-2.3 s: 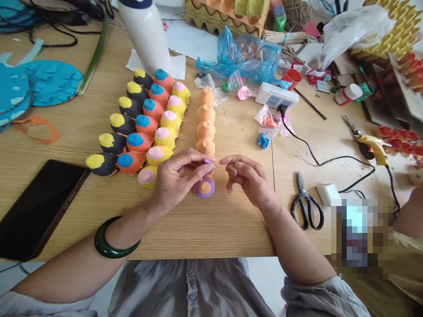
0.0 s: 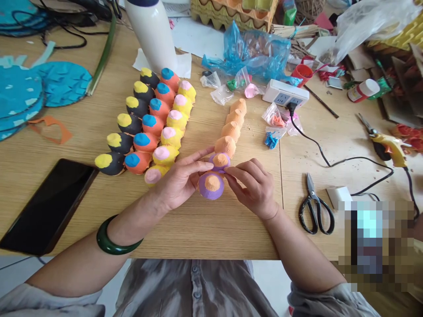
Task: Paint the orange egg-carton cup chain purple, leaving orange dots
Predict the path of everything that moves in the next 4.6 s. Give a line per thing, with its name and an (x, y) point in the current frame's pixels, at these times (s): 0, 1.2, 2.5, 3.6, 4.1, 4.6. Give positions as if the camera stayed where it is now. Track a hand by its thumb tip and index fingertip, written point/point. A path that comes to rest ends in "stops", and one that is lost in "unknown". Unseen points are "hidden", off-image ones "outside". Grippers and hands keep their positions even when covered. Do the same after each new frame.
orange and purple egg-carton cup chain: (227, 144) (224, 144) (233, 142) (234, 137) (226, 137) (225, 139)
left hand: (215, 163)/(221, 153) (218, 176)/(221, 166) (222, 164)/(232, 157) (227, 171)/(232, 153) (222, 166)/(223, 150) (223, 169)/(223, 150)
right hand: (227, 173)/(220, 171) (234, 174)/(221, 162) (226, 172)/(231, 182) (235, 165)/(235, 180) (226, 177)/(224, 175) (222, 179)/(226, 179)

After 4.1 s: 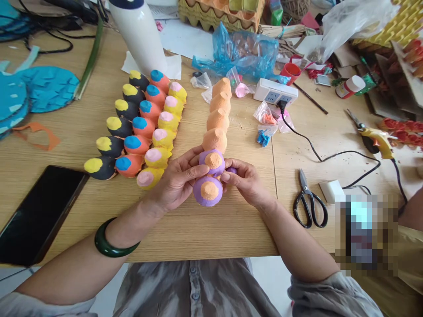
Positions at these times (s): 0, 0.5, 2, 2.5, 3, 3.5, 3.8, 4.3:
small lump of purple clay: (232, 171) (235, 173) (238, 171) (234, 172) (242, 172) (238, 173) (236, 173) (231, 176)
left hand: (213, 165)/(215, 149) (215, 167)/(215, 149) (220, 175)/(215, 143) (220, 173)/(212, 138) (219, 172)/(213, 142) (221, 170)/(223, 165) (222, 175)/(225, 159) (218, 172)/(210, 161)
right hand: (217, 175)/(217, 174) (213, 177)/(219, 178) (222, 169)/(223, 176) (221, 176)/(222, 175) (218, 176)/(230, 176) (219, 173)/(219, 179) (214, 173)/(222, 181) (209, 182)/(218, 184)

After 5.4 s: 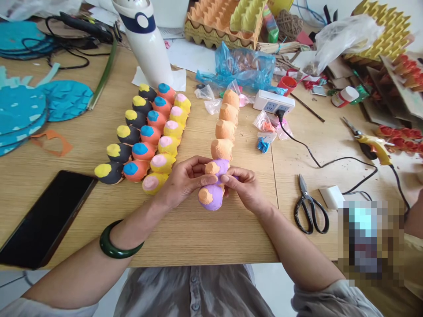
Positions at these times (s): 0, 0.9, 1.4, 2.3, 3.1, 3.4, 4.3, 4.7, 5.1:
orange and purple egg-carton cup chain: (223, 144) (232, 129) (237, 127) (216, 131) (213, 133) (212, 133) (207, 136) (217, 132) (215, 131)
left hand: (220, 179)/(215, 165) (224, 193)/(215, 165) (224, 193)/(216, 164) (218, 176)/(216, 183) (219, 180)/(212, 181) (220, 179)/(220, 182) (219, 180)/(220, 182) (218, 180)/(226, 178) (215, 176)/(221, 177)
right hand: (219, 175)/(223, 184) (220, 174)/(218, 181) (229, 167)/(228, 176) (222, 175)/(223, 183) (217, 176)/(222, 190) (220, 177)/(224, 185) (223, 176)/(226, 185) (225, 172)/(226, 181) (225, 173)/(226, 181)

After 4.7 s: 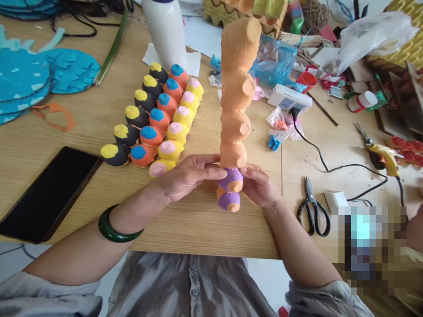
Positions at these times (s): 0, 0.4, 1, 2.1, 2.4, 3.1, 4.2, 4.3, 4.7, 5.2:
orange and purple egg-carton cup chain: (234, 123) (231, 122) (224, 127) (215, 130) (235, 138) (232, 145) (224, 126) (225, 125) (224, 120) (223, 110)
left hand: (232, 174)/(238, 173) (228, 170)/(232, 171) (235, 177)/(232, 177) (235, 180)/(232, 184) (232, 176)/(242, 162) (229, 168)/(233, 150) (216, 157)/(225, 142) (214, 159)/(227, 140) (213, 158)/(222, 137) (219, 160)/(218, 132)
right hand: (237, 166)/(235, 176) (238, 167)/(235, 176) (232, 168)/(233, 179) (230, 166)/(231, 182) (239, 153)/(238, 163) (228, 170)/(233, 179) (245, 156)/(242, 149) (251, 150)/(242, 154) (242, 161)/(238, 158) (238, 159)/(233, 160)

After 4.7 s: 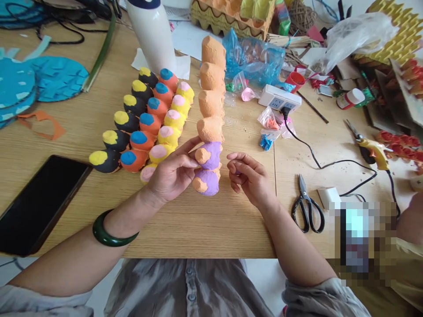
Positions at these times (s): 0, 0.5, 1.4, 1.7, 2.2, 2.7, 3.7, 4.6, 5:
orange and purple egg-carton cup chain: (211, 122) (209, 112) (211, 136) (213, 141) (208, 139) stops
small lump of purple clay: hidden hidden (240, 161) (235, 157) (226, 174) (229, 173) (240, 164) (248, 170) (235, 173)
left hand: (202, 160)/(211, 139) (209, 162)/(207, 134) (208, 161)/(213, 144) (212, 169)/(214, 153) (224, 178)/(231, 170) (218, 175)/(221, 178) (209, 156)/(216, 158) (202, 149)/(207, 165) (211, 163)/(204, 142)
right hand: (231, 161)/(229, 159) (228, 160)/(224, 161) (238, 151)/(234, 159) (237, 155)/(228, 152) (226, 169)/(224, 175) (216, 178)/(221, 176) (235, 163)/(232, 162) (231, 160)/(223, 163) (216, 168)/(213, 172)

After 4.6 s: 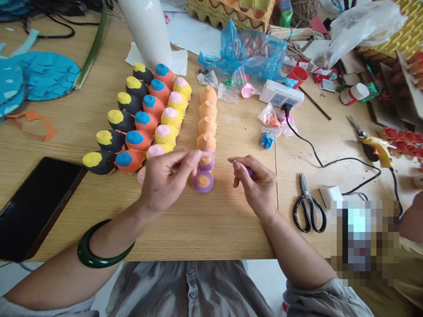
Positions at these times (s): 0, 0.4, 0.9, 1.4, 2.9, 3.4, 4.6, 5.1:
orange and purple egg-carton cup chain: (206, 138) (207, 139) (209, 134) (210, 137) (227, 148) (228, 154) (230, 149) (223, 160)
small lump of purple clay: (249, 171) (235, 174) (243, 171) (243, 171) (244, 176) (246, 172) (238, 173) hidden
left hand: (201, 149)/(206, 165) (211, 163)/(203, 141) (209, 155)/(202, 134) (210, 158)/(218, 160) (226, 185)/(225, 158) (227, 190)/(227, 165) (220, 183)/(230, 161) (221, 168)/(214, 146)
right hand: (231, 161)/(223, 163) (215, 168)/(213, 173) (227, 162)/(219, 166) (223, 163)/(224, 168) (227, 168)/(227, 171) (220, 170)/(238, 170) (236, 157)/(240, 169) (229, 163)/(234, 175)

